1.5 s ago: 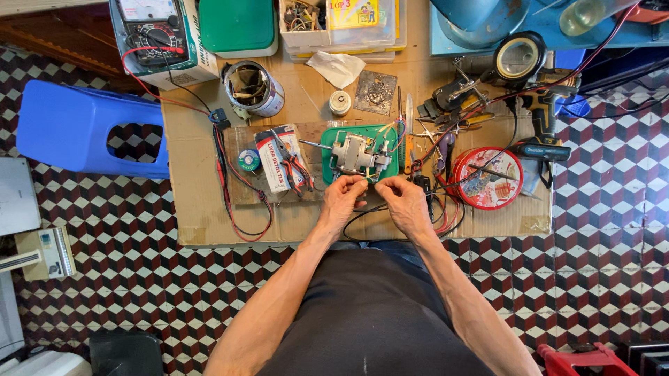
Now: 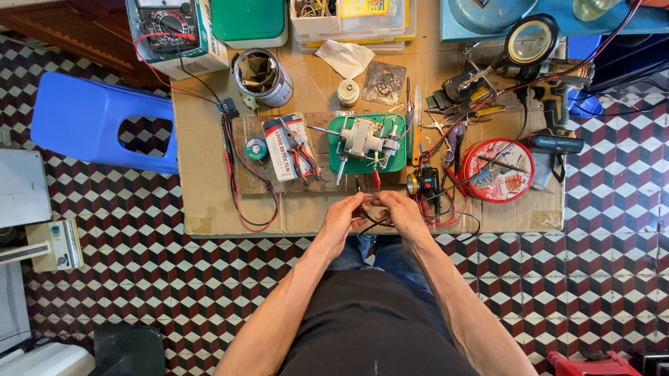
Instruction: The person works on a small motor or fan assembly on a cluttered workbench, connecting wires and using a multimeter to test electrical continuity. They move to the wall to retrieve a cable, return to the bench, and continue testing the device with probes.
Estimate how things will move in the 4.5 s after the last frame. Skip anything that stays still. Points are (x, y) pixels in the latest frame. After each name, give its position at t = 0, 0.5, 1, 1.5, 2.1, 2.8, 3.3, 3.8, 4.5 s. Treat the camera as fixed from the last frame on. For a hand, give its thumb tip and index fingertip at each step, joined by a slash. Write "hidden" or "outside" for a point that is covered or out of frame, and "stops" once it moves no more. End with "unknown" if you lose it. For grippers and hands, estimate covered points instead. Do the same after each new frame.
black power cord with alligator clips: (376, 217) (373, 205) (388, 192) (396, 206) (397, 209) (397, 212) stops
left hand: (357, 196)/(369, 201) (359, 192)/(368, 203) (373, 177)/(369, 169) (365, 173)/(368, 168) (372, 176)/(374, 172) stops
right hand: (384, 195)/(375, 196) (381, 189)/(376, 183) (384, 189)/(380, 183) (386, 185)/(391, 187) (383, 184)/(391, 179) (379, 184)/(391, 177) (378, 182)/(387, 176) (378, 182)/(386, 175) (384, 186)/(390, 177)

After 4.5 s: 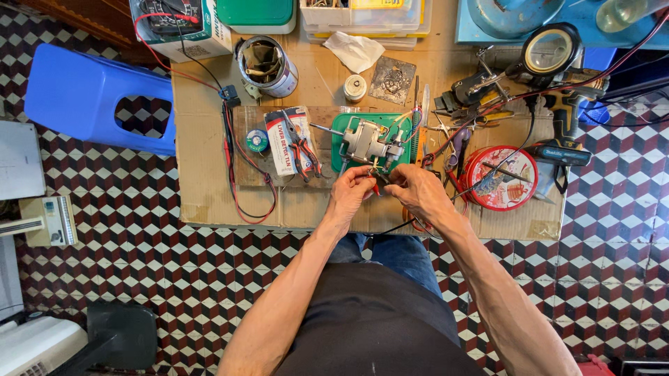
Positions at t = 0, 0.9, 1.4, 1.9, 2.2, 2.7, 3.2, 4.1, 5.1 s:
black power cord with alligator clips: (397, 217) (410, 219) (444, 207) (491, 196) (506, 195) (533, 183) (574, 214) (605, 249) (559, 230)
left hand: (372, 180)/(372, 171) (369, 221)/(367, 226) (364, 221)/(356, 214) (350, 178)/(343, 174) (342, 171)/(336, 167) (384, 205)/(379, 196) (534, 213)/(534, 196) (578, 311)/(597, 307) (545, 191)/(548, 193)
right hand: (386, 188)/(394, 179) (500, 235)/(504, 225) (463, 204)/(461, 200) (518, 191)/(519, 187) (549, 184)/(544, 181) (595, 183)/(589, 176) outside/(649, 192) (636, 165)/(591, 159) (610, 278)/(587, 264)

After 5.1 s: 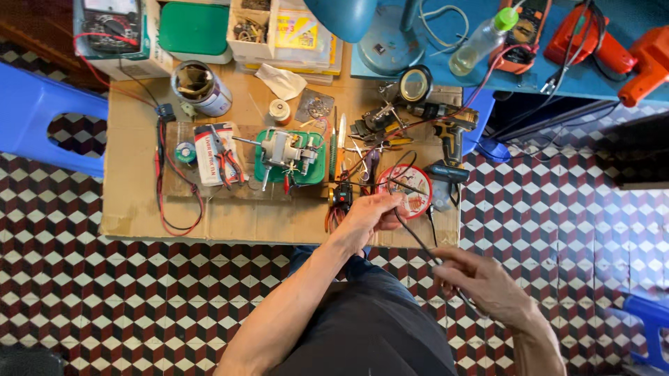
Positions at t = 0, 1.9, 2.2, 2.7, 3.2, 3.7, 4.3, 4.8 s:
black power cord with alligator clips: (413, 232) (458, 176) (530, 110) outside (625, 132) (573, 127) (563, 139) (547, 113)
left hand: (396, 196)/(404, 200) (383, 175)/(390, 178) (392, 213)/(393, 207) (409, 163)/(378, 141) (466, 208)/(453, 189) (426, 139)/(423, 142) (448, 190)/(441, 182) (437, 144)/(430, 145)

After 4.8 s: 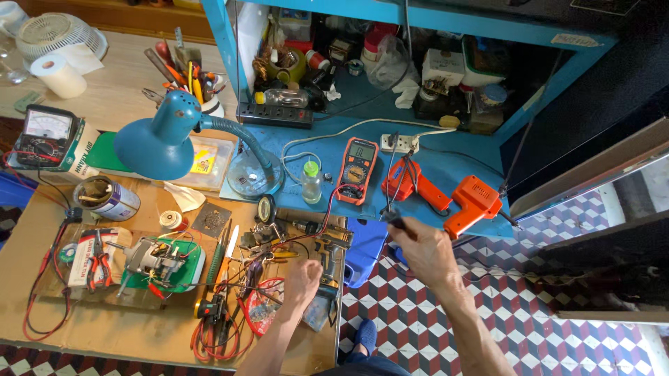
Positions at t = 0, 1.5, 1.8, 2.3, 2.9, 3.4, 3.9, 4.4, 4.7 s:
black power cord with alligator clips: (361, 259) (320, 281) (333, 274) (343, 244) (343, 219) (349, 209) (348, 205) (337, 196) (333, 203)
left hand: (321, 266)/(318, 265) (314, 254)/(313, 260) (324, 248)/(326, 253) (346, 233)/(354, 240) (364, 204)/(366, 203) (372, 195)/(371, 195) (371, 183)/(371, 185) (365, 167)/(365, 168) (359, 168)/(361, 169)
right hand: (396, 229)/(398, 226) (352, 297)/(354, 280) (359, 287)/(362, 272) (430, 228)/(425, 226) (502, 109)/(511, 98) (438, 138)/(434, 136) (400, 140)/(396, 134) (385, 135)/(386, 135) (382, 138)/(382, 140)

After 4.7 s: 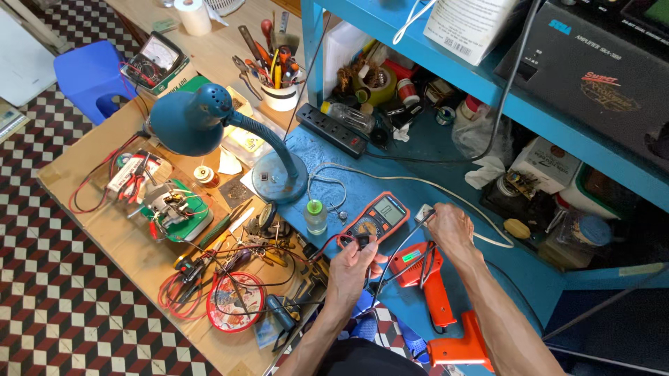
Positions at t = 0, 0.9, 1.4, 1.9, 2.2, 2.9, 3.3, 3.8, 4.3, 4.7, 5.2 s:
black power cord with alligator clips: (324, 261) (331, 265) (336, 270) (381, 275) (368, 290) (390, 270) stops
left hand: (372, 243)/(378, 242) (376, 237)/(386, 245) (361, 200)/(376, 207) (353, 294)/(352, 276) (327, 304)/(329, 285) (340, 289)/(342, 275) (343, 287)/(343, 275) (351, 291)/(353, 279) (353, 291)/(354, 280) (347, 290)/(348, 278) (339, 288)/(342, 278)
right hand: (434, 215)/(434, 217) (428, 216)/(444, 224) (366, 219)/(369, 204) (360, 150)/(366, 146) (363, 159)/(367, 155) (381, 146)/(392, 142) (382, 148)/(393, 144) (390, 149)/(400, 146) (386, 153)/(395, 147) stops

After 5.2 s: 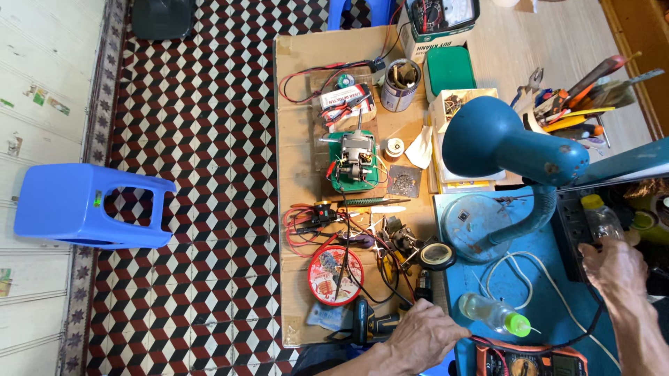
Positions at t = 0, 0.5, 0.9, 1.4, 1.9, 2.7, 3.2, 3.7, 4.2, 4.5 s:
black power cord with alligator clips: (476, 338) (441, 347) (428, 337) (409, 287) stops
left hand: (455, 342)/(465, 337) (430, 351)/(445, 341) (428, 346)/(438, 329) outside (221, 314)/(231, 302) (173, 138)/(187, 140) (252, 79)/(262, 85) (285, 60)/(294, 67) (303, 71)/(309, 80) (306, 81)/(312, 90)
right hand: (580, 247)/(595, 251) (600, 254)/(598, 264) outside outside (241, 323)/(259, 303) (181, 148)/(203, 150) (260, 103)/(280, 104) (300, 112)/(310, 113) (301, 115)/(307, 116) (301, 115)/(305, 116)

